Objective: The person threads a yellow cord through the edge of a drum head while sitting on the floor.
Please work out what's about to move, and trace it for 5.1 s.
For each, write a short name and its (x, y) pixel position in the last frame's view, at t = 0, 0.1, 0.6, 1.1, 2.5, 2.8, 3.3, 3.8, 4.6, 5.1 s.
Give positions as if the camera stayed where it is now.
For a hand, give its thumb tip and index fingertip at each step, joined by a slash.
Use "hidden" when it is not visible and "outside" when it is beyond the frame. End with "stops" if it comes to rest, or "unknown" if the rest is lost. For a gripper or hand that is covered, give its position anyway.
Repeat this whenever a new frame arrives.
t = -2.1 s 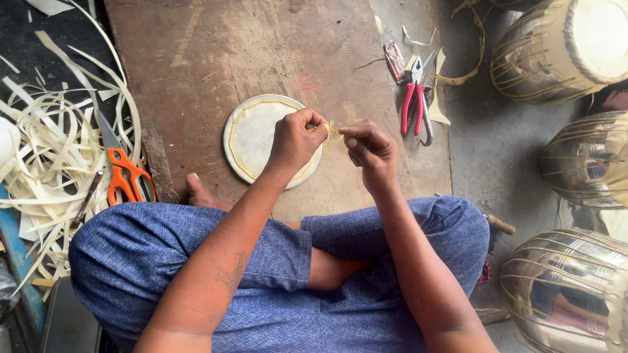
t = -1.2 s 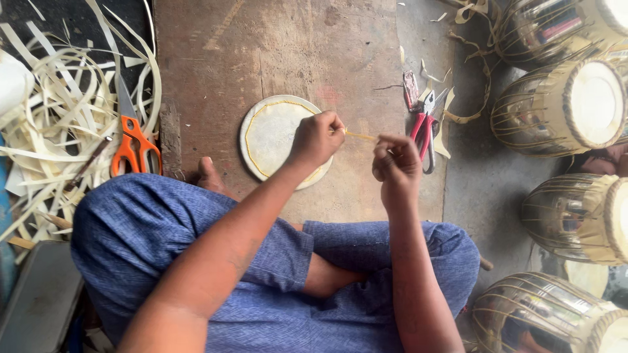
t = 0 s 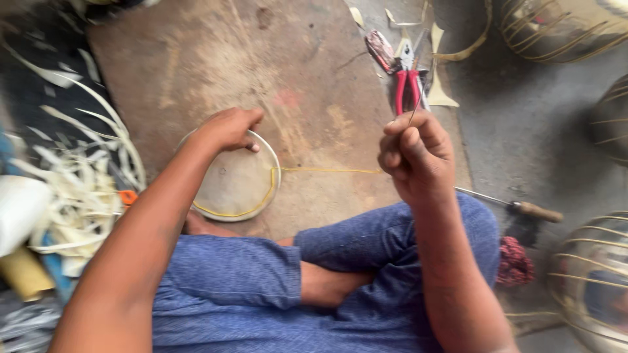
round white drum head: (234, 176) (230, 174) (251, 170) (251, 171) (263, 172) (268, 175) (273, 183) (265, 173) (267, 189) (266, 203)
long metal needle: (413, 114) (380, 124) (264, 161) (264, 156) (302, 162) (327, 132) (311, 132) (314, 135) (309, 133) (306, 131)
yellow cord: (329, 171) (323, 175) (282, 152) (281, 197) (302, 234) (309, 226) (297, 232) (289, 231) (274, 205) (294, 176)
left hand: (257, 149)/(255, 126) (247, 143)/(240, 126) (241, 142)/(237, 134) (246, 142)/(242, 134) (278, 178)/(284, 173) (286, 181)/(290, 179) (279, 173)/(287, 177) (280, 171)/(290, 175) (264, 183)/(272, 184) (270, 205)/(280, 194)
right hand: (409, 130)/(391, 128) (392, 139)/(377, 131) (276, 188)/(273, 186) (272, 180)/(268, 177) (297, 169)/(299, 171) (327, 124)/(327, 132) (306, 148)/(305, 153) (317, 122)/(313, 130) (310, 158)/(305, 162) (306, 148)/(308, 148)

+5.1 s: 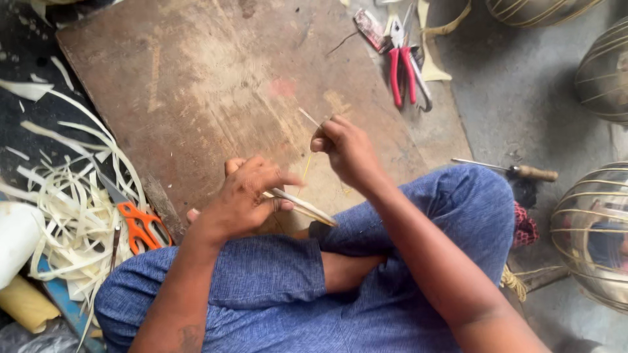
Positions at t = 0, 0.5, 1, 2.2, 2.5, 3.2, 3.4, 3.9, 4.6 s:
round white drum head: (285, 200) (281, 200) (284, 186) (268, 197) (270, 195) (270, 194) (275, 180) (278, 169) (266, 173)
long metal needle: (314, 122) (307, 157) (300, 195) hidden hidden (311, 155) (305, 140) (291, 148) (278, 176)
yellow cord: (307, 169) (284, 212) (290, 203) hidden hidden (294, 140) (279, 120) (271, 121) (258, 125)
left hand: (291, 201)/(299, 188) (259, 229)/(282, 226) (268, 216)/(288, 213) (285, 177)/(294, 172) (289, 174)/(290, 172) (295, 175)/(284, 169) (282, 165)/(276, 158) (266, 156)/(259, 149) (260, 151)/(249, 144)
right hand: (316, 139)/(318, 138) (356, 210)/(321, 204) (345, 210)/(313, 213) (328, 174)/(318, 173) (329, 172)/(319, 172) (328, 154)/(324, 146) (312, 164)/(311, 163) (294, 184)/(294, 189) (325, 180)/(319, 173)

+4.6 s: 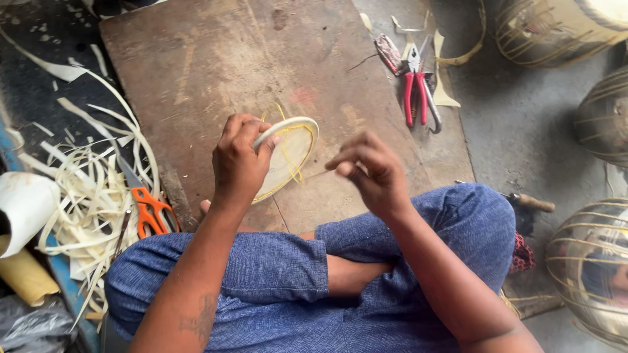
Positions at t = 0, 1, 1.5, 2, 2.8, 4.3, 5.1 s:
long metal needle: (290, 165) hidden hidden hidden (315, 162) (299, 150) (330, 107)
yellow cord: (278, 113) (327, 177) (326, 200) (312, 171) (319, 186) (320, 186) (314, 156)
left hand: (276, 139)/(267, 130) (308, 135)/(314, 130) (300, 171)/(291, 157) (311, 189)/(294, 156) (309, 166)/(303, 162) (304, 172)/(301, 170) (309, 175)/(303, 174)
right hand: (340, 169)/(333, 162) (342, 191)/(338, 192) (301, 170)/(314, 175) (308, 151)/(307, 155) (308, 167)/(307, 171) (307, 156)/(314, 153) (327, 133)/(325, 137)

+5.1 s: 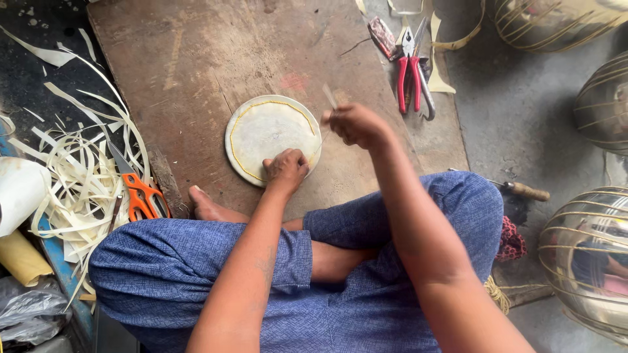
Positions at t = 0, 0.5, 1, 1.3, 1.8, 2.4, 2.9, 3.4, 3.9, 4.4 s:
long metal needle: (330, 98) (330, 129) (318, 161) (324, 160) (300, 140) (336, 86) (337, 113) (338, 138) (322, 151) (312, 151)
yellow cord: (314, 147) (310, 165) (312, 172) (315, 178) (305, 176) (312, 169) (319, 160) (333, 175) (315, 171) (317, 187)
left hand: (309, 167)/(304, 165) (306, 163)/(305, 162) (308, 159)/(305, 158) (307, 157)/(304, 156) (309, 162)/(307, 161) (309, 168)/(305, 168) (311, 163)/(307, 160) (312, 155)/(308, 155) (314, 151)/(310, 151) (319, 171)/(319, 171)
right hand: (328, 123)/(325, 128) (331, 152)/(328, 148) (325, 165)/(326, 165) (334, 175)/(333, 175) (323, 166)/(327, 156) (329, 105)/(329, 107) (326, 157)/(322, 157) (351, 156)/(344, 153) (332, 166)/(331, 162) (324, 159)/(327, 156)

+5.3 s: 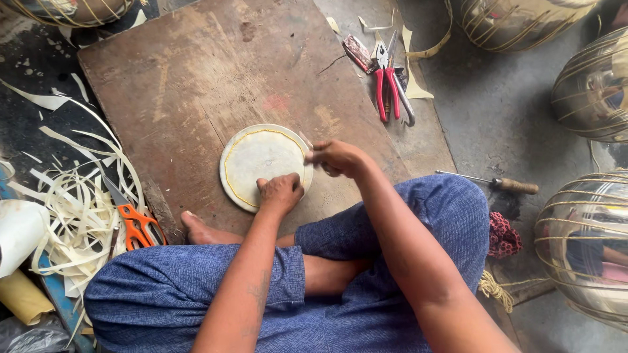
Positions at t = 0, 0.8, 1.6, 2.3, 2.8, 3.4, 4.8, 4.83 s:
round white drum head: (266, 169) (266, 169) (269, 168) (275, 175) (288, 182) (291, 197) (274, 200) (274, 200)
long metal needle: (307, 143) (320, 117) (297, 170) (281, 171) (287, 161) (308, 192) (298, 189) (298, 189)
yellow cord: (305, 172) (308, 163) (263, 154) (295, 212) (283, 200) (293, 216) (291, 204) (291, 204)
left hand: (300, 186)/(297, 187) (309, 181)/(299, 163) (260, 148)/(256, 125) (267, 159)/(262, 137) (286, 175)/(279, 167) (296, 194)/(303, 183) (272, 222)/(269, 210) (272, 222)/(269, 210)
right hand: (309, 166)/(306, 169) (317, 134)/(321, 138) (296, 140)/(298, 123) (288, 184)/(282, 178) (295, 178)/(295, 178) (312, 172)/(317, 165) (337, 207)/(316, 204) (337, 207)/(316, 204)

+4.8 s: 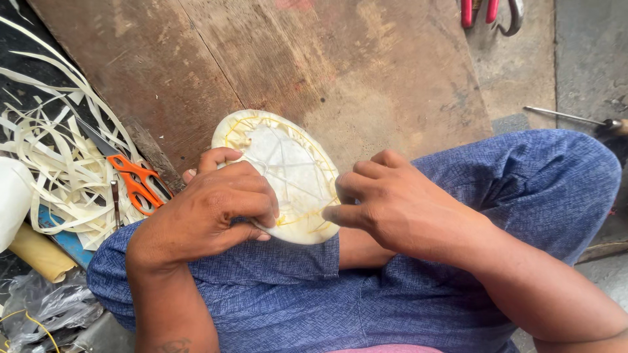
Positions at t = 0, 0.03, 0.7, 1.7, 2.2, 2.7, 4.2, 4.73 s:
round white drum head: (277, 176) (277, 176) (278, 175) (262, 206) (262, 202) (257, 200) (283, 196) (241, 136)
long metal needle: (302, 192) (302, 192) (300, 189) (306, 194) (327, 173) hidden hidden (288, 209)
yellow cord: (292, 218) (292, 217) (293, 213) (306, 179) (311, 164) (323, 166) (328, 140) (252, 148)
left hand: (267, 244)/(262, 230) (267, 243)/(262, 229) (276, 232)/(271, 217) (287, 185)/(278, 169) (284, 181)/(276, 167) (288, 177)/(289, 174) (300, 175)/(284, 172) (214, 118)/(204, 107)
right hand: (356, 224)/(328, 214) (356, 224)/(328, 214) (345, 220)/(324, 213) (332, 179)/(325, 179) (344, 167)/(339, 165) (346, 167)/(338, 161) (333, 156)/(326, 142) (307, 211)/(307, 209)

